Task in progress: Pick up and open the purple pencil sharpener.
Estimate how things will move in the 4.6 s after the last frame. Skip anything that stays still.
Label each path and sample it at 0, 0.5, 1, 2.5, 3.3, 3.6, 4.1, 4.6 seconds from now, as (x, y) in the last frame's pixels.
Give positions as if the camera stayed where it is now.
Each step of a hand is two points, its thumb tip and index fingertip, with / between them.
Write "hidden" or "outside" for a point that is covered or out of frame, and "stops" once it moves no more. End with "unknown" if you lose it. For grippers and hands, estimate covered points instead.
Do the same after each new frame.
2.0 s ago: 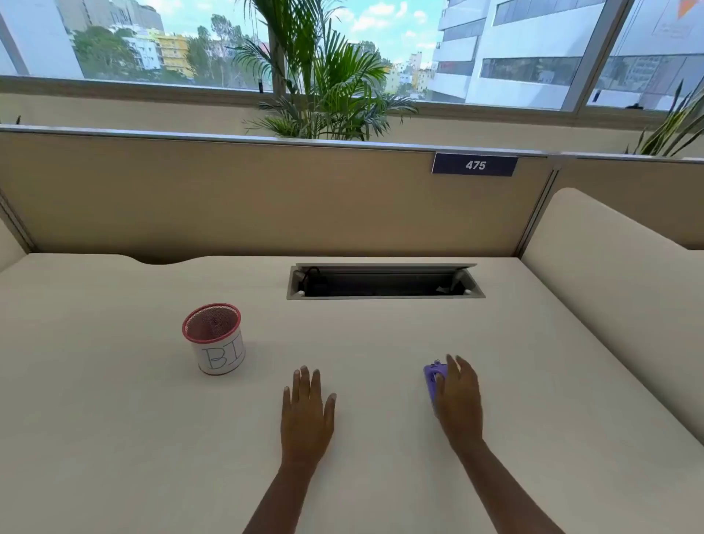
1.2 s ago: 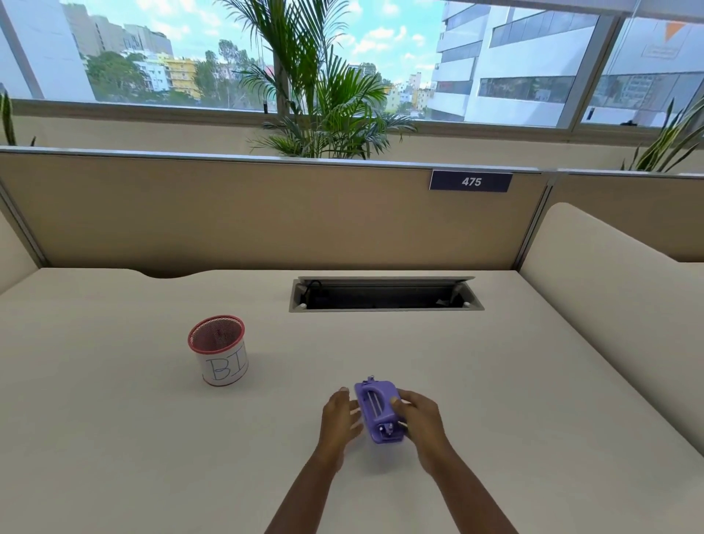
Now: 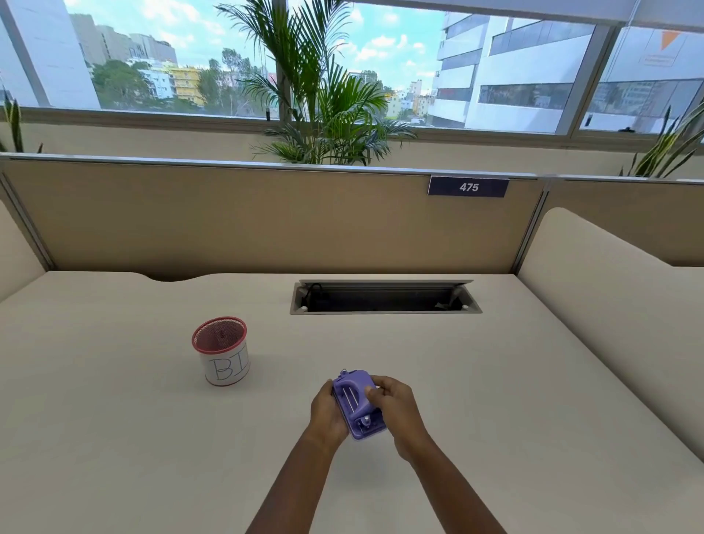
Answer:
purple hole-punch-like sharpener: (359, 404) (392, 382) (385, 382) (367, 388) (359, 386) (359, 385) (360, 378) (360, 360)
left hand: (340, 381)/(359, 384) (336, 358)/(366, 368) (354, 357)/(376, 361) (352, 360)/(371, 365) (345, 360)/(364, 362) (343, 362)/(358, 360) (344, 358)/(359, 354) (346, 362)/(363, 352)
right hand: (365, 388)/(357, 380) (396, 393)/(390, 386) (397, 387)/(384, 380) (374, 348)/(370, 362) (362, 351)/(357, 371) (357, 357)/(358, 372) (362, 355)/(359, 364) (368, 339)/(363, 349)

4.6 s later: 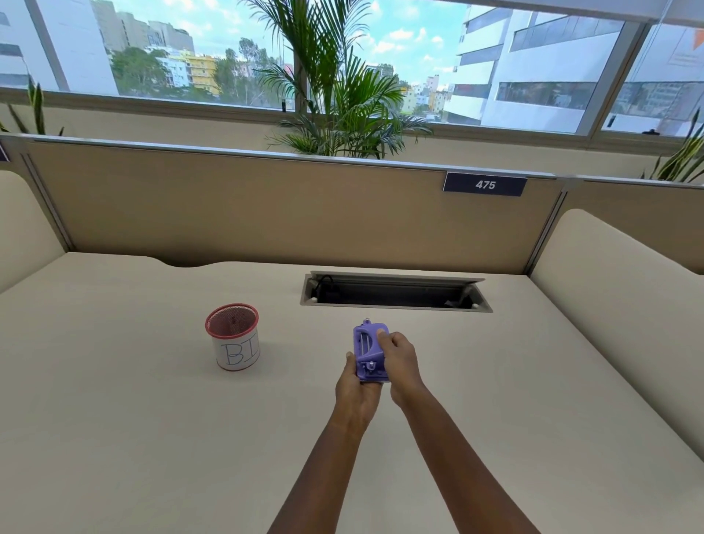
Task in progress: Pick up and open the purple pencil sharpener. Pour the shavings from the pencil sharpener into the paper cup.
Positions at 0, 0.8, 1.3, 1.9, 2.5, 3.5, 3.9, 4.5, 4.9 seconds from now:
purple hole-punch-like sharpener: (371, 352) (376, 349) (380, 347) (367, 368) (375, 356) (403, 347) (418, 357) (437, 404) (437, 401)
clear plastic shavings tray: hidden hidden hidden hidden (361, 375) (372, 367) (363, 369) (360, 364) (357, 356)
left hand: (356, 353)/(372, 344) (356, 353)/(376, 342) (360, 356)/(381, 343) (351, 353)/(373, 350) (348, 351)/(370, 347) (356, 348)/(381, 341) (344, 356)/(371, 351) (340, 348)/(367, 349) (339, 341)/(364, 339)
right hand: (379, 331)/(373, 342) (385, 332)/(379, 338) (389, 330)/(384, 334) (376, 345)/(372, 360) (388, 344)/(377, 348) (411, 357)/(400, 349) (434, 353)/(423, 355) (453, 393)/(450, 403) (402, 349)/(420, 348)

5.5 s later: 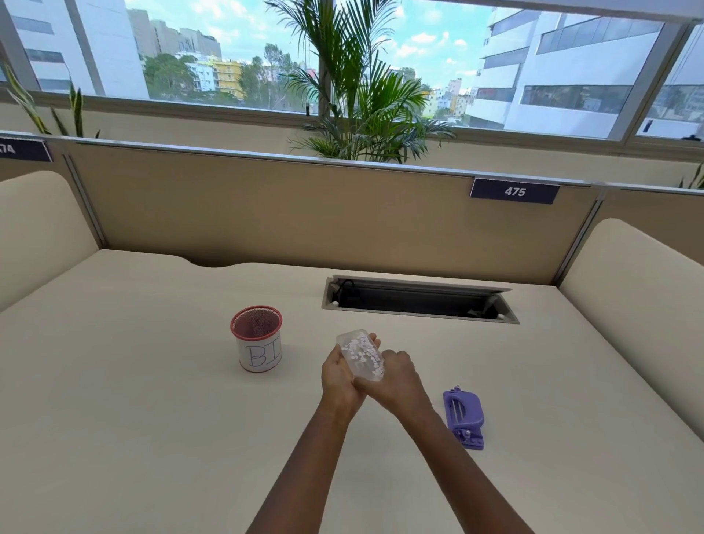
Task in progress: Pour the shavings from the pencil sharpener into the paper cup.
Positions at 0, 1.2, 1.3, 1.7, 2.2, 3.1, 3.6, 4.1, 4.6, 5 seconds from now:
clear plastic shavings tray: (361, 356) (274, 317) (271, 318) (254, 321) (256, 319) (268, 311) (254, 308) (273, 316) (260, 316) (266, 315)
left hand: (346, 343)/(370, 334) (272, 332)/(237, 316) stops
right hand: (355, 374)/(375, 355) (278, 332)/(291, 312) (275, 333)/(286, 310) (254, 334)/(256, 305) (271, 316)/(253, 295) (290, 321)/(279, 293) (273, 317)/(253, 295) (289, 330)/(286, 302) (287, 316)/(273, 305) (292, 320)/(280, 307)

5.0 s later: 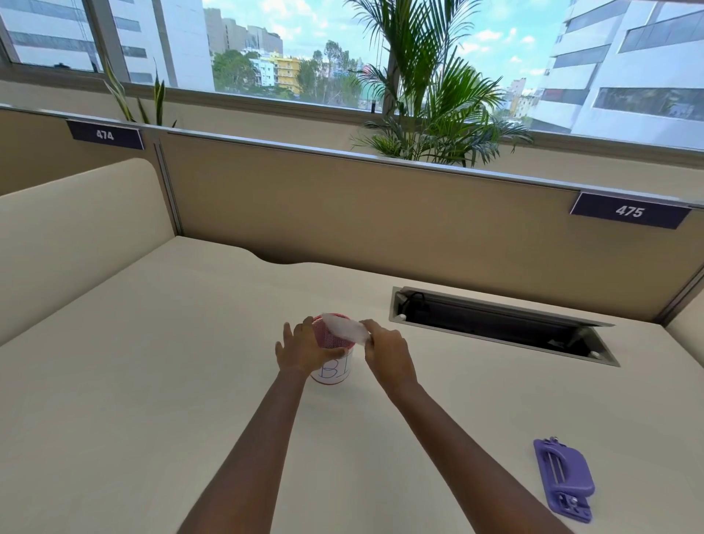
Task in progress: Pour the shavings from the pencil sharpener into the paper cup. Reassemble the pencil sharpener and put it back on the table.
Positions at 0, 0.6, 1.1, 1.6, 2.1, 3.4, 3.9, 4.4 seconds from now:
purple hole-punch-like sharpener: (564, 478) (564, 478) (564, 478) (564, 478) (564, 477) (462, 441) stops
clear plastic shavings tray: (345, 328) (363, 324) (391, 350) (430, 401) (447, 426) hidden hidden hidden
left hand: (347, 347)/(309, 317) (347, 347)/(310, 318) (358, 339)/(355, 323) (401, 379)/(435, 380) (423, 397)/(460, 402) (436, 412)/(470, 419) (435, 408)/(470, 418) (426, 402)/(453, 410)
right hand: (373, 338)/(360, 320) (364, 355)/(365, 338) (387, 378)/(391, 361) (449, 417)/(436, 417) (574, 471)/(587, 463) (473, 435)/(471, 420) (479, 441)/(473, 423) (469, 436)/(467, 415)

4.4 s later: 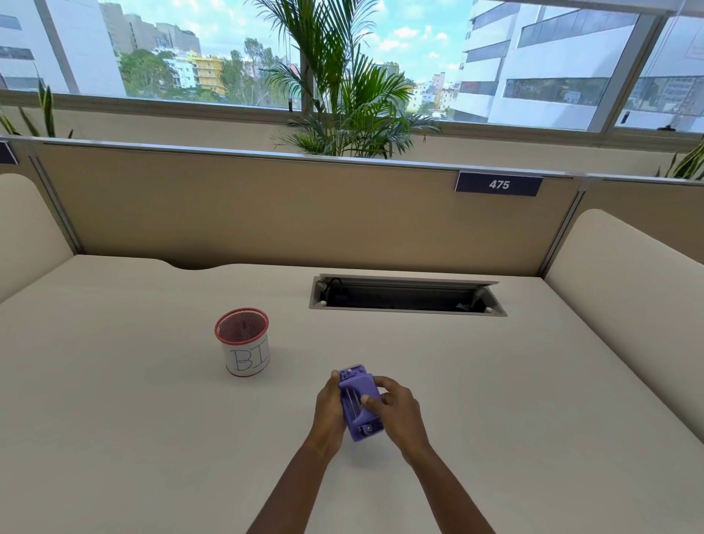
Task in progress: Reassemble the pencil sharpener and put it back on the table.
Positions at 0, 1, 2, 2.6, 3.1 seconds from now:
purple hole-punch-like sharpener: (361, 402) (361, 404) (387, 381) (416, 396) (454, 403)
left hand: (334, 373)/(356, 375) (340, 388)/(350, 387) (372, 398)/(385, 404) (366, 408)/(376, 404) (347, 405)/(345, 378)
right hand: (365, 392)/(366, 376) (384, 416)/(377, 413) (396, 398)/(397, 392) (422, 397)/(427, 402) (463, 404)/(467, 410)

